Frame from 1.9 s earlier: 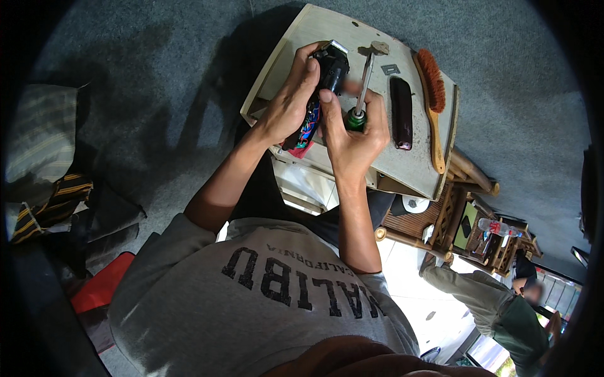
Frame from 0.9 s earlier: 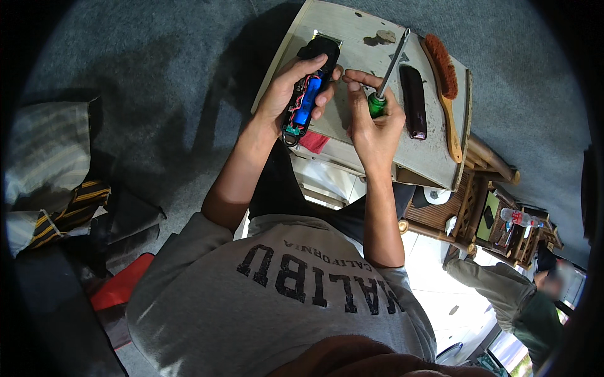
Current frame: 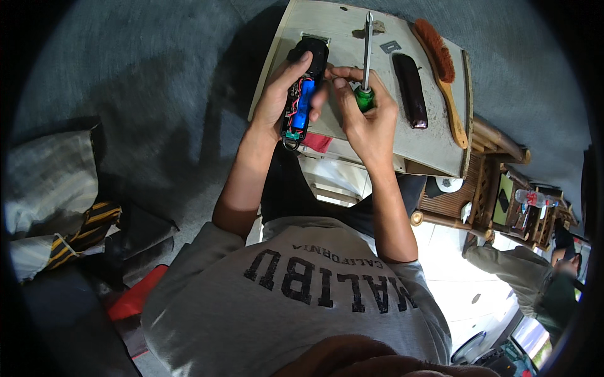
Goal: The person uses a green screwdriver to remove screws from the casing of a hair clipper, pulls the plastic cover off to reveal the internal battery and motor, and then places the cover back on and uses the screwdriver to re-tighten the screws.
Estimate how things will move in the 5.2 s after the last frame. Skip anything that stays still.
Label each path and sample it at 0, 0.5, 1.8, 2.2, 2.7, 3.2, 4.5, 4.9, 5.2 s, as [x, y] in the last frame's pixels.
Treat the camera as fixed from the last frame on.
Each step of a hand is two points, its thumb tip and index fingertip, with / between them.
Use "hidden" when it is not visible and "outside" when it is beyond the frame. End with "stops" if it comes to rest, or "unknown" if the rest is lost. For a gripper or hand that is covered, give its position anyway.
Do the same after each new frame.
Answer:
black hair clipper with exposed blue battery: [303, 91] [300, 89] [316, 98] [315, 99] [314, 102] [310, 97] [305, 93] stops
green-handled screwdriver: [365, 88] [358, 86] [371, 85] [370, 84] [374, 85] [373, 83] [380, 78] [379, 76] [450, 122]
left hand: [304, 51]/[327, 76] [289, 45]/[323, 75] [326, 89]/[326, 66] [321, 85]/[326, 70] [312, 78]/[334, 74] [320, 86]/[328, 77] [308, 52]/[328, 78] stops
right hand: [339, 83]/[338, 74] [337, 83]/[339, 74] [334, 87]/[346, 78] [332, 88]/[345, 82] [340, 86]/[349, 78] [346, 88]/[349, 73] [372, 86]/[378, 77] [371, 82]/[378, 76] [428, 112]/[433, 105]

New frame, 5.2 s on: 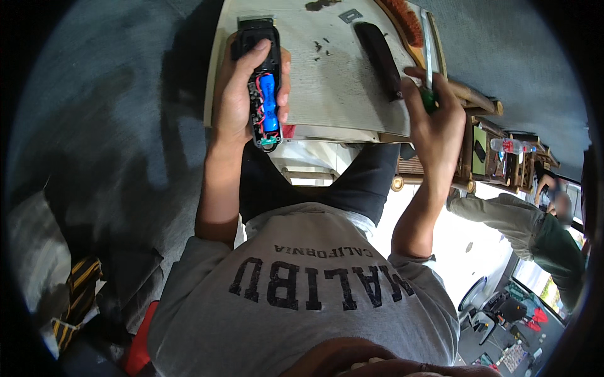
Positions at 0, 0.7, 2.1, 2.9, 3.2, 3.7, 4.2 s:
black hair clipper with exposed blue battery: [261, 83] [267, 73] [250, 75] stops
green-handled screwdriver: [428, 90] [416, 117] [288, 87] [289, 92] [288, 91] [279, 94] [281, 94]
dark maroon plastic clipper cover: [379, 59] [379, 59] [379, 59] [379, 59] [379, 59] [379, 59] [375, 43]
left hand: [260, 39]/[287, 66] [260, 40]/[282, 65] [264, 51]/[263, 30] [266, 56]/[266, 33] [267, 56]/[264, 32] [257, 57]/[260, 33] [258, 58]/[262, 33]
right hand: [404, 82]/[407, 73] [391, 112]/[409, 93] [347, 94]/[343, 69] [342, 89]/[332, 53] [343, 81]/[336, 48] [393, 39]/[390, 31] [382, 77]/[397, 52]

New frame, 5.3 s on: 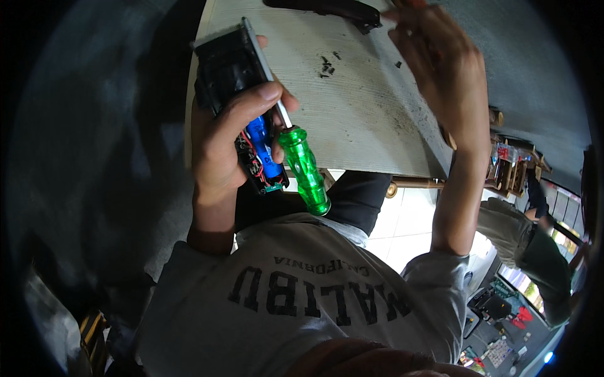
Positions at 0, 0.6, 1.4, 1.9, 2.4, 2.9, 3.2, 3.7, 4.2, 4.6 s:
black hair clipper with exposed blue battery: [242, 109] [235, 113] [234, 115] [236, 114] [229, 117] [229, 116] [229, 116] [230, 117] [243, 114] [239, 115]
green-handled screwdriver: [290, 130] [286, 134] [275, 136] [277, 137] [274, 139] [279, 139] [278, 140] [279, 139] [286, 130] [280, 121]
left hand: [261, 85]/[263, 41] [258, 87]/[260, 43] [245, 88]/[249, 46] [250, 89]/[256, 45] [249, 93]/[249, 48] [250, 96]/[253, 46] [253, 97]/[253, 48] [253, 95]/[252, 48] [267, 93]/[265, 50] [263, 86]/[262, 45]
right hand: [388, 38]/[383, 12] [334, 65]/[329, 52] [404, 80]/[406, 72] [410, 88]/[410, 77] [406, 92]/[403, 73] [402, 94]/[396, 76] [342, 120]/[322, 98] [353, 120]/[340, 90] [363, 117]/[353, 87] [331, 129]/[342, 108]

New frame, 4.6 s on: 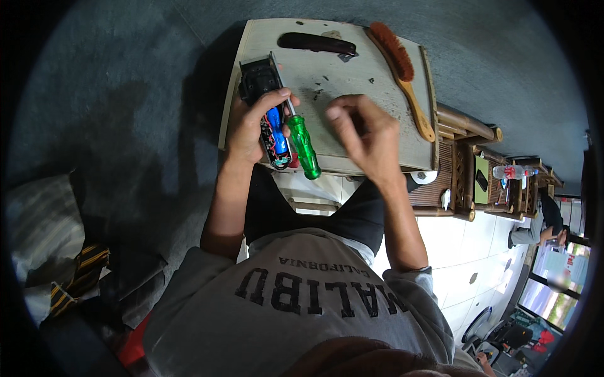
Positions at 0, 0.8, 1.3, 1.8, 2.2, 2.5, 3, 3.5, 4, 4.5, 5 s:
black hair clipper with exposed blue battery: [267, 111] [258, 114] [258, 114] [270, 117] [275, 117] stops
green-handled screwdriver: [294, 118] [355, 82] [328, 83] [347, 70] [322, 82] [321, 84] [324, 84] [318, 86] [312, 87] [321, 86] [360, 108]
left hand: [283, 89]/[284, 68] [250, 72]/[273, 68] [254, 72]/[277, 66] [275, 84]/[290, 73] [281, 93]/[293, 94] [275, 91]/[294, 92] [272, 89]/[295, 91] [277, 94]/[291, 87] [291, 94]/[283, 82] stops
right hand: [327, 117]/[336, 106] [348, 95]/[350, 83] [322, 89]/[328, 82] [321, 71]/[326, 69] [289, 80]/[285, 82] [292, 83]/[292, 83] [296, 84]/[299, 83] [297, 87]/[301, 87] [296, 88]/[306, 86] [292, 87]/[297, 95] [359, 124]/[358, 99]

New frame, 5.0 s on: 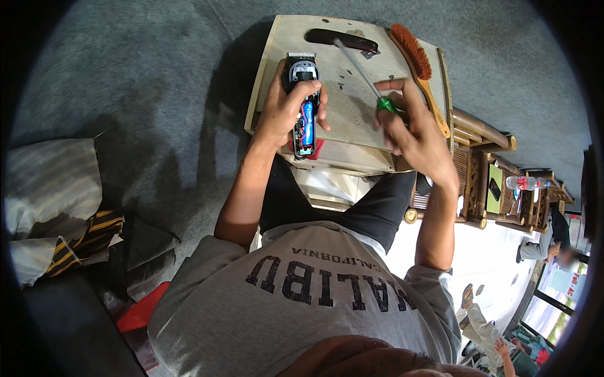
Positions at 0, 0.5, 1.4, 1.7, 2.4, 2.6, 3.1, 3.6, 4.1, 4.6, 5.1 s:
green-handled screwdriver: [381, 99] [393, 115] [393, 113] [391, 116] [394, 107] [394, 107] [389, 95] [382, 94] [367, 78] [373, 88] [393, 98]
left hand: [320, 82]/[312, 71] [328, 87]/[315, 76] [328, 88]/[318, 76] [328, 88]/[319, 77] [328, 88]/[319, 76] [328, 87]/[319, 76] [331, 90]/[318, 78] [331, 89]/[316, 76] [328, 87]/[312, 75] [331, 93]/[313, 79] [328, 87]/[318, 76]
right hand: [380, 113]/[380, 91] [402, 131]/[386, 105] [406, 126]/[390, 105] [405, 125]/[388, 107] [406, 118]/[393, 102] [405, 117]/[392, 101] [407, 109]/[386, 91] [404, 101]/[390, 71] [393, 94]/[397, 64] [404, 88]/[419, 67] [426, 112]/[433, 102]

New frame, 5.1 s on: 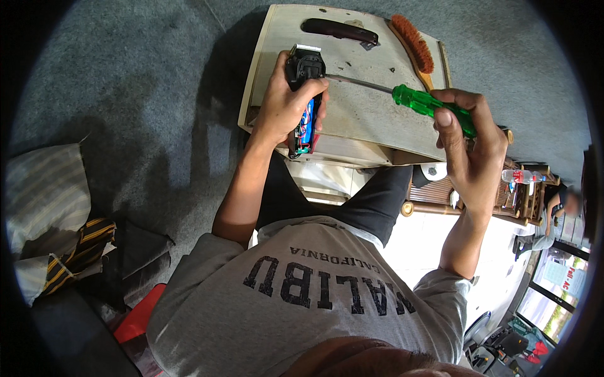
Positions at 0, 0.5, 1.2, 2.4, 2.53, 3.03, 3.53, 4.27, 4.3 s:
right hand: [432, 109]/[438, 98] [426, 115]/[433, 104] [423, 124]/[448, 94] [415, 121]/[444, 95] [413, 122]/[441, 98] [415, 122]/[444, 95] [413, 127]/[440, 101] stops

